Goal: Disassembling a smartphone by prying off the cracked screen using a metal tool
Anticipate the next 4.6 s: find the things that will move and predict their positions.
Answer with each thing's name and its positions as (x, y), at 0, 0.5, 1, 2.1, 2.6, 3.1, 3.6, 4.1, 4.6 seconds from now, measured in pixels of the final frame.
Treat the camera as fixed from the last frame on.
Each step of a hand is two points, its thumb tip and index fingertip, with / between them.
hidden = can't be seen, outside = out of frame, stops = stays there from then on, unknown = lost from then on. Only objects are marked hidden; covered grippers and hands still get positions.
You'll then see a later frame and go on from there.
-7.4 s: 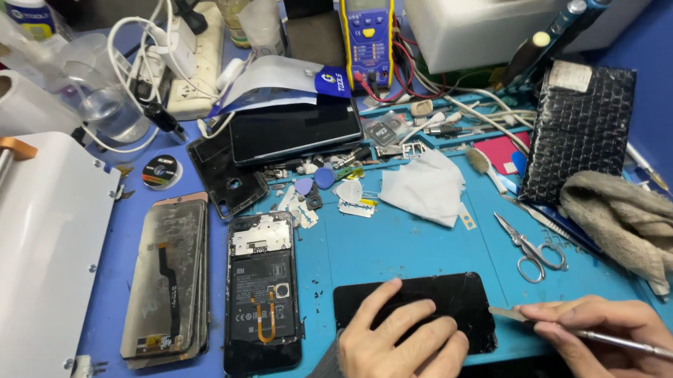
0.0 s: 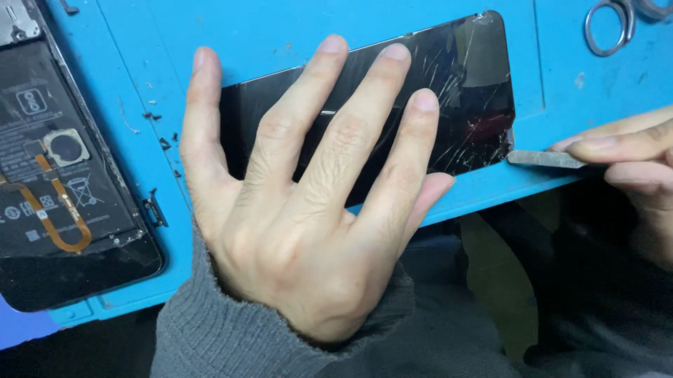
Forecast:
flat-bladed metal pry tool: hidden hidden (581, 145) (587, 157) (597, 146) (585, 154) (583, 157) (593, 153) (589, 145)
left hand: (474, 137)/(429, 105) (476, 152)/(429, 105) (470, 144)/(426, 108) (470, 141)/(433, 103) (468, 134)/(434, 103) (479, 150)/(435, 103) (474, 147)/(432, 104) (469, 138)/(431, 104) (470, 141)/(428, 110)

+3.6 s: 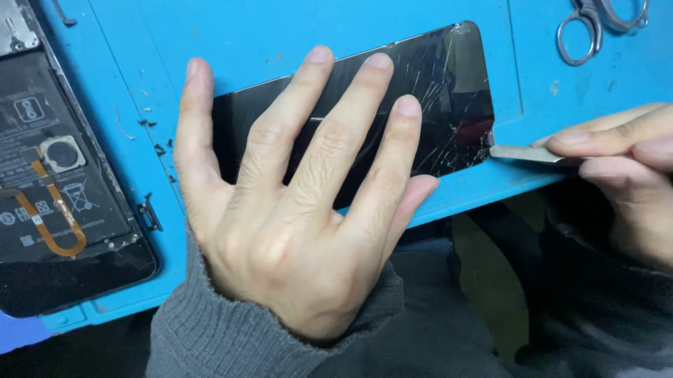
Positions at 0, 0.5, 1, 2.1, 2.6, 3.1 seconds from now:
flat-bladed metal pry tool: (563, 159) (572, 155) (568, 147) (565, 144) (581, 130) (563, 139)
left hand: (453, 148)/(413, 108) (449, 140)/(413, 108) (450, 143)/(410, 114) (456, 138)/(411, 107) (448, 137)/(411, 104) (458, 135)/(410, 102)
right hand: (606, 143)/(592, 155) (612, 137)/(582, 156) (605, 128)/(587, 139) (614, 132)/(602, 132) (620, 117)/(589, 120) (611, 127)/(627, 125)

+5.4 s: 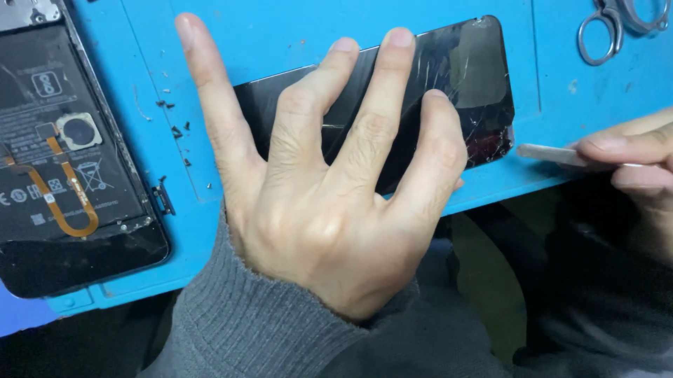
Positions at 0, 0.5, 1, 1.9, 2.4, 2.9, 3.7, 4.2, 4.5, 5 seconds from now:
flat-bladed metal pry tool: hidden (571, 164) (576, 167) (575, 171) (573, 172) (547, 197) (545, 214) (554, 211) (549, 211) (545, 208)
left hand: (427, 74)/(440, 105) (431, 75)/(442, 102) (430, 75)/(444, 96) (434, 75)/(448, 96) (431, 78)/(438, 96) (479, 125)/(476, 117) (508, 160)/(507, 129) (504, 165)/(504, 130) (507, 161)/(506, 130) (512, 172)/(506, 158)

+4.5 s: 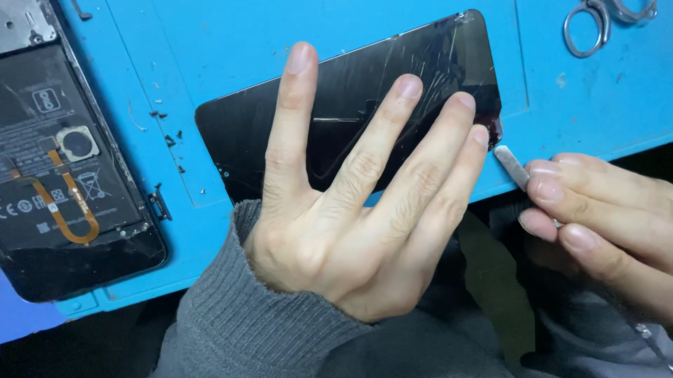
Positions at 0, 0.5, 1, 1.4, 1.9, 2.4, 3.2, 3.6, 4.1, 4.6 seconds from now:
flat-bladed metal pry tool: (543, 208) (539, 205) (542, 205) (552, 199) (545, 200) (555, 194) stops
left hand: (480, 162)/(482, 130) (485, 173)/(484, 158) (482, 175)/(485, 158) (482, 171)/(484, 156) (482, 180)/(485, 155) (489, 169)/(485, 157) (488, 177)/(488, 154) (498, 174)/(486, 158) (495, 179)/(488, 155) (491, 178)/(488, 155)
right hand: (580, 261)/(565, 220) (582, 246)/(546, 187) (572, 242)/(555, 195) (595, 236)/(552, 175) (591, 241)/(548, 180) (562, 254)/(598, 221) (592, 261)/(573, 191) (577, 265)/(586, 212) (582, 270)/(575, 201) (593, 258)/(575, 189)

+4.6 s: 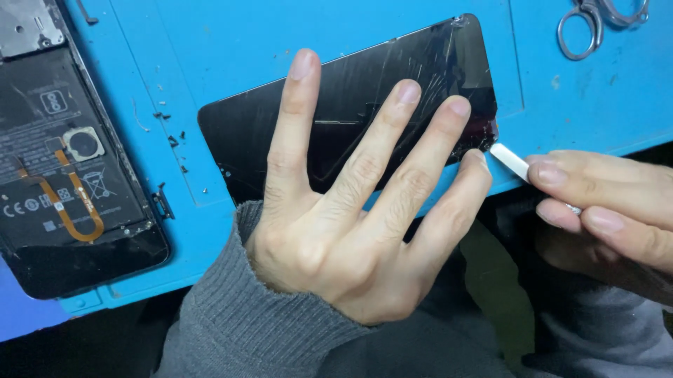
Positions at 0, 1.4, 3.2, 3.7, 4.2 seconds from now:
cracked black phone screen: (350, 118) (348, 117) (295, 169) (293, 176) (292, 184)
flat-bladed metal pry tool: (549, 194) (559, 190) (548, 193) (521, 203) (517, 203)
left hand: (482, 178)/(481, 156) (476, 154)/(475, 162) (340, 264)/(343, 234) unknown
right hand: (588, 258)/(568, 190) (565, 239)/(611, 218) (594, 225)/(540, 174) (567, 238)/(540, 201) (571, 232)/(528, 186)

